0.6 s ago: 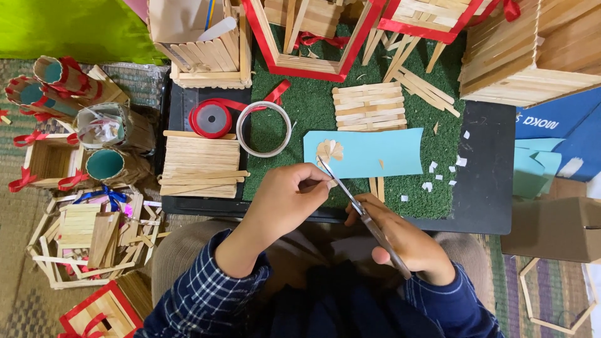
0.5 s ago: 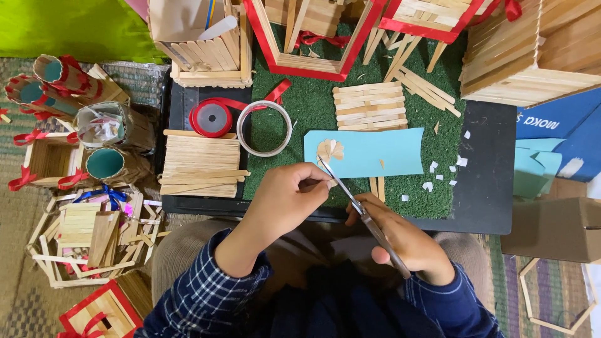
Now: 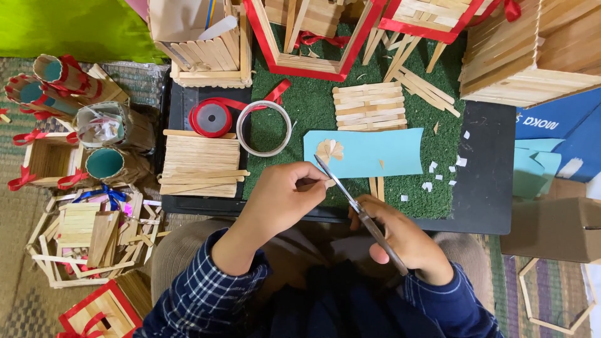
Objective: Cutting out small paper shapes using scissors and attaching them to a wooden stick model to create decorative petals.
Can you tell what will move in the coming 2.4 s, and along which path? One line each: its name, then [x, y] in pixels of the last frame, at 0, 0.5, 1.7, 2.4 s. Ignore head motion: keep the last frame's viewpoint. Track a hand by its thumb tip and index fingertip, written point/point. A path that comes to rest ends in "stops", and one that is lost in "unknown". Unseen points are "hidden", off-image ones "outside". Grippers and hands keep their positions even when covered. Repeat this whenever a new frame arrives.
metal scissors: [356, 206] [361, 196] [360, 200] [403, 186]
small tan petal piece: [330, 183] [342, 169] [343, 175] [349, 174]
left hand: [323, 188]/[329, 187] [340, 176]/[341, 176] [342, 185]/[343, 185] [347, 181]/[346, 172]
right hand: [385, 263]/[355, 228] [393, 261]/[345, 221] [379, 258]/[343, 204] [379, 208]/[372, 202]

